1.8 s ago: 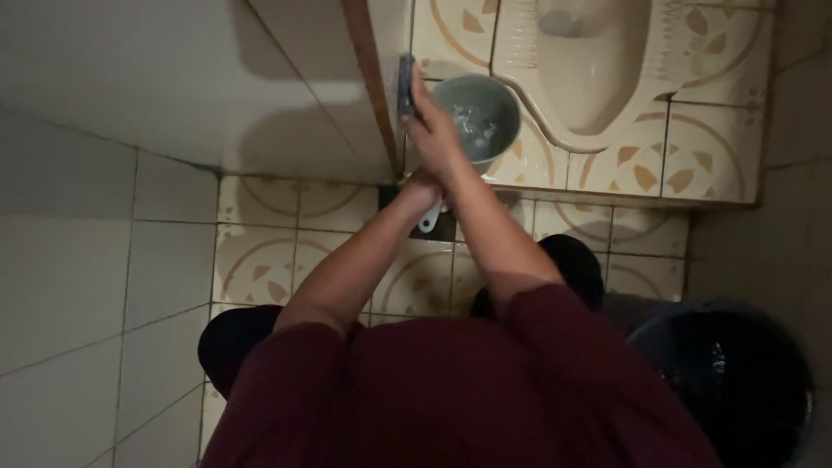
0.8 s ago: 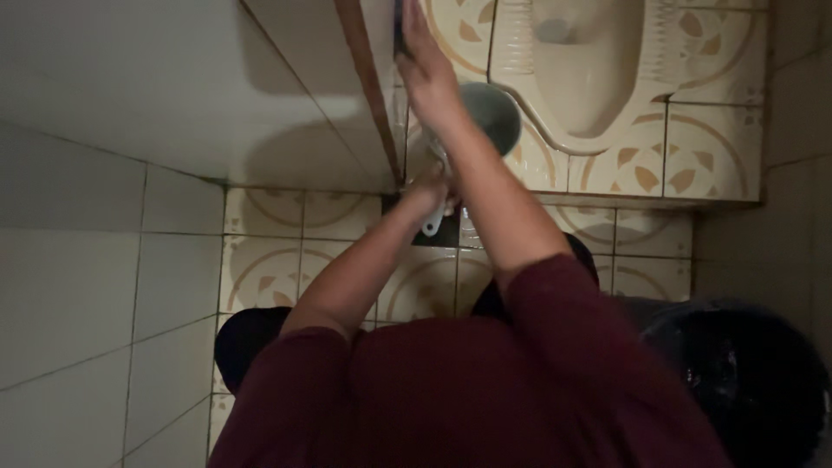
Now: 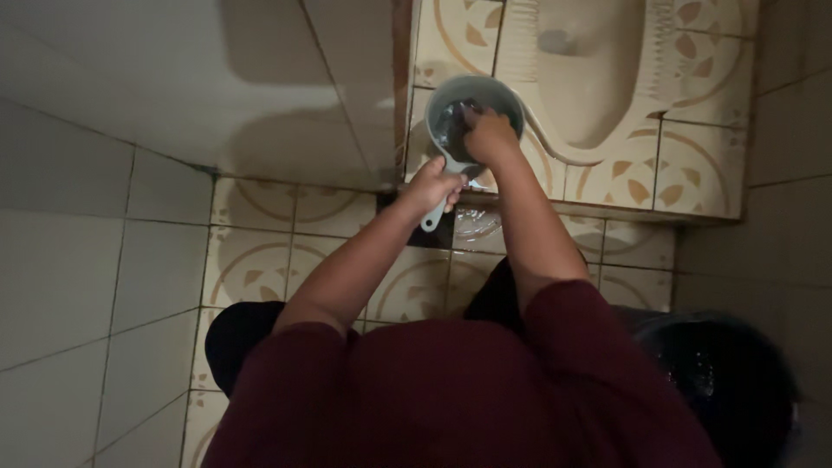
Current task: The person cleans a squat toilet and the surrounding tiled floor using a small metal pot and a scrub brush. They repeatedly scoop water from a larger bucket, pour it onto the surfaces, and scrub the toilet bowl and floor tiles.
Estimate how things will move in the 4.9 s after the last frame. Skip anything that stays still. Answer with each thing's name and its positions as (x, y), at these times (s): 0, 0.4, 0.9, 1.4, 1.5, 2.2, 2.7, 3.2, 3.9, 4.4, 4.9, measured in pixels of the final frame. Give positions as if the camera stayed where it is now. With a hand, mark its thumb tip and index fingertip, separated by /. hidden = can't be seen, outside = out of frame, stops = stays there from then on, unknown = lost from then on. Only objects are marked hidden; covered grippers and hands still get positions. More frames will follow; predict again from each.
dark blue scrub pad: (465, 117) (448, 139) (422, 54) (417, 17) (428, 1) (413, 86) (413, 76) (412, 78) (410, 81) (429, 110) (481, 137)
left hand: (464, 178)/(459, 171) (454, 189)/(446, 183) (453, 181)/(450, 175) (459, 173)/(462, 167) (460, 174)/(462, 164) (466, 171)/(465, 156) (463, 169)/(460, 153) (456, 157)/(451, 140) (463, 175)/(456, 159) (452, 181)/(435, 159) (465, 141)/(461, 139)
right hand: (466, 139)/(457, 112) (454, 159)/(451, 131) (430, 83)/(438, 34) (418, 50)/(427, 7) (423, 19)/outside (411, 103)/(417, 69) (411, 103)/(417, 68) (414, 117)/(420, 78) (410, 108)/(416, 70) (447, 126)/(442, 94) (459, 161)/(468, 138)

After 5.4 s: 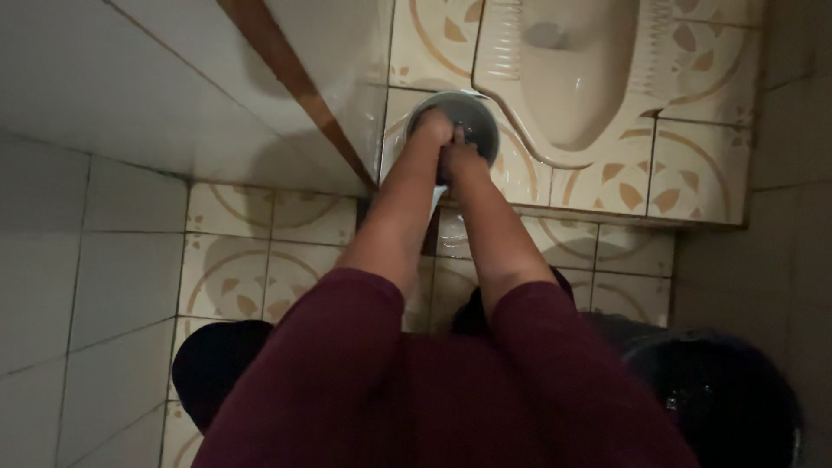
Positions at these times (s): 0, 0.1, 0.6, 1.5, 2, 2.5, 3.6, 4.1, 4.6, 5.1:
grey plastic water dipper: (454, 133) (454, 133) (441, 141) (455, 137) (457, 142) (665, 243) (635, 379) (625, 373) (631, 386) (668, 402)
dark blue scrub pad: (458, 135) (466, 140) (454, 112) (376, 73) (474, 114) (676, 270) (671, 444) (674, 436) (684, 441) (705, 436)
left hand: (449, 142)/(441, 138) (464, 139)/(457, 135) (416, 154)/(401, 124) (437, 177)/(434, 175) (462, 193)/(454, 197) (601, 283)/(596, 275) (606, 395)/(606, 387) (609, 392)/(602, 387) (622, 414)/(614, 418) (623, 421)/(622, 414)
right hand: (436, 166)/(447, 137) (435, 166)/(442, 137) (453, 115)/(456, 88) (376, 95)/(385, 53) (480, 118)/(484, 87) (682, 283)/(700, 254) (669, 445)/(682, 448) (671, 437)/(686, 442) (677, 440)/(697, 445) (699, 436)/(723, 441)

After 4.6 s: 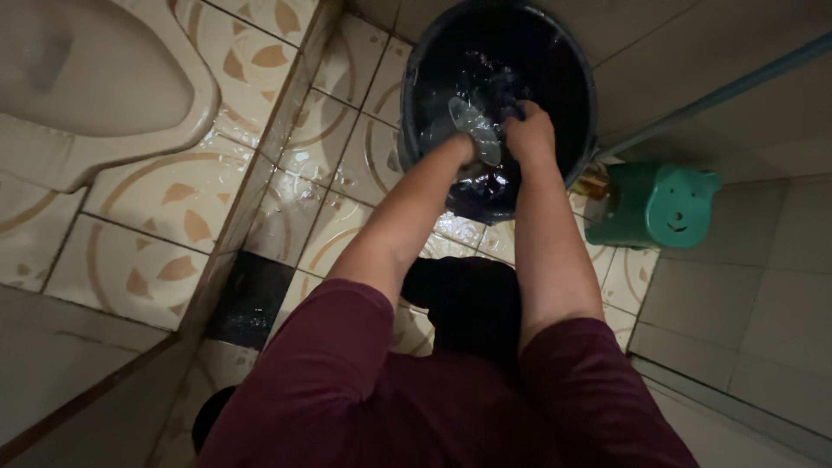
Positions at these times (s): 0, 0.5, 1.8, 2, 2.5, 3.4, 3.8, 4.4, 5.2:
grey plastic water dipper: (468, 129) (478, 113) (158, 214) (146, 231) (154, 225) (142, 216) (147, 223) (142, 212) (166, 196)
dark blue scrub pad: (514, 113) (510, 97) (176, 211) (164, 229) (159, 214) (216, 37) (262, 5) (252, 49) (207, 35)
left hand: (487, 149)/(490, 156) (481, 161)/(478, 157) (233, 249)/(225, 249) (222, 258)/(219, 260) (226, 257)/(216, 256) (212, 251)/(207, 256) (215, 255)/(207, 262) (212, 253)/(199, 256) (222, 243)/(201, 242)
right hand: (510, 120)/(521, 102) (508, 103)/(519, 83) (195, 223)/(155, 204) (190, 243)/(147, 229) (174, 227)/(147, 215) (223, 39)/(207, 25) (268, 44)/(248, 1) (261, 71)/(247, 36) (206, 46)/(205, 33)

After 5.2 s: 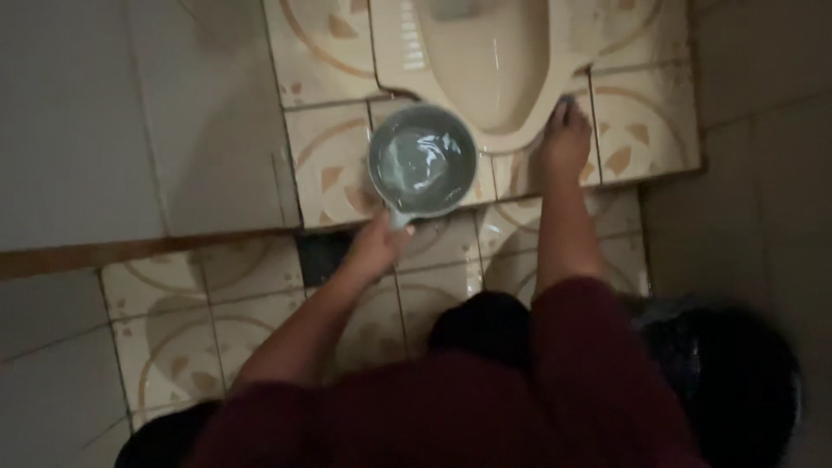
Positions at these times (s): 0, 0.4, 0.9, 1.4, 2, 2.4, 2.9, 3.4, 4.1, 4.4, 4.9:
grey plastic water dipper: (422, 161) (417, 156) (417, 156) (417, 156) (417, 156) (418, 160) (372, 146) stops
dark blue scrub pad: (566, 108) (558, 117) (574, 88) (579, 90) (550, 127) (563, 112) (479, 164) (477, 161) (438, 122) (440, 135) (453, 153)
left hand: (411, 229)/(396, 206) (435, 162)/(434, 155) (570, 111)/(570, 107) (409, 134)/(413, 132) (518, 160)/(515, 148) (477, 191)/(480, 147) (431, 178)/(435, 135) (375, 124)/(382, 129) (386, 122)/(389, 114) (386, 136)/(388, 128) (388, 135)/(389, 128)
right hand: (557, 113)/(564, 104) (546, 131)/(557, 109) (546, 112)/(568, 86) (559, 100)/(573, 79) (544, 141)/(551, 119) (552, 126)/(560, 105) (486, 180)/(484, 163) (481, 175)/(477, 158) (430, 148)/(426, 122) (432, 157)/(431, 126) (455, 158)/(454, 145)

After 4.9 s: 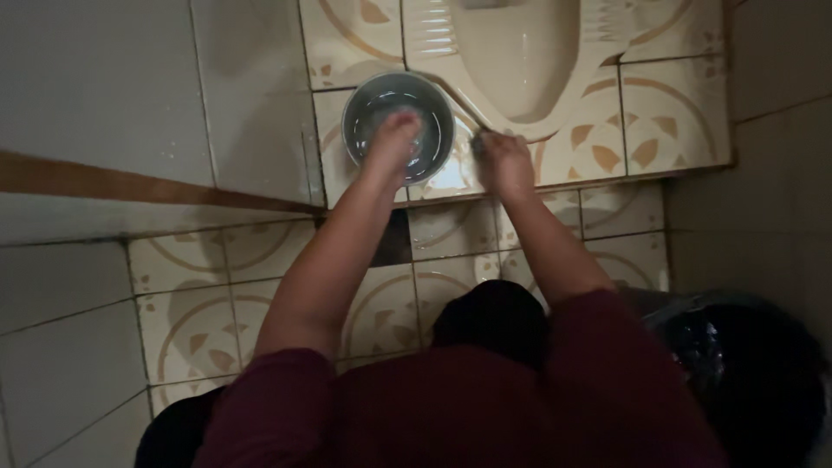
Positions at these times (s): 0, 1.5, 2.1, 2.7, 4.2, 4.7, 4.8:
dark blue scrub pad: (480, 143) (483, 120) (557, 96) (555, 103) (600, 133) (599, 118) (601, 120)
left hand: (415, 123)/(415, 116) (406, 115)/(409, 114) (460, 113)/(463, 103) (414, 133)/(414, 123) (464, 161)/(444, 117) (455, 158)/(438, 119) (447, 146)/(429, 119)
right hand: (481, 148)/(481, 134) (492, 130)/(484, 114) (558, 106)/(556, 96) (554, 107)/(553, 92) (588, 143)/(605, 127) (595, 130)/(607, 115) (592, 134)/(611, 113)

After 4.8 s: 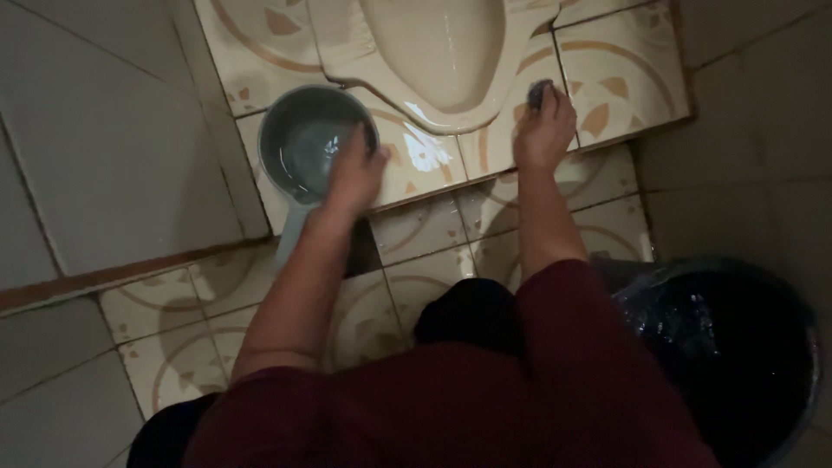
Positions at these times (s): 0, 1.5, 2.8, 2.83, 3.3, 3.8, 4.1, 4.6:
dark blue scrub pad: (538, 95) (583, 100) (525, 67) (522, 70) (529, 55) (539, 45) (517, 84) (503, 105)
left hand: (380, 152)/(357, 126) (468, 190)/(476, 148) (467, 192)/(471, 152) (466, 194)/(470, 152) (470, 189)/(475, 147) (469, 190)/(477, 155) (460, 182)/(473, 146) (466, 183)/(464, 129)
right hand: (533, 111)/(547, 86) (572, 116)/(584, 90) (519, 76)/(525, 53) (517, 77)/(521, 55) (527, 63)/(529, 41) (537, 49)/(544, 29) (517, 97)/(522, 73) (496, 118)/(504, 90)

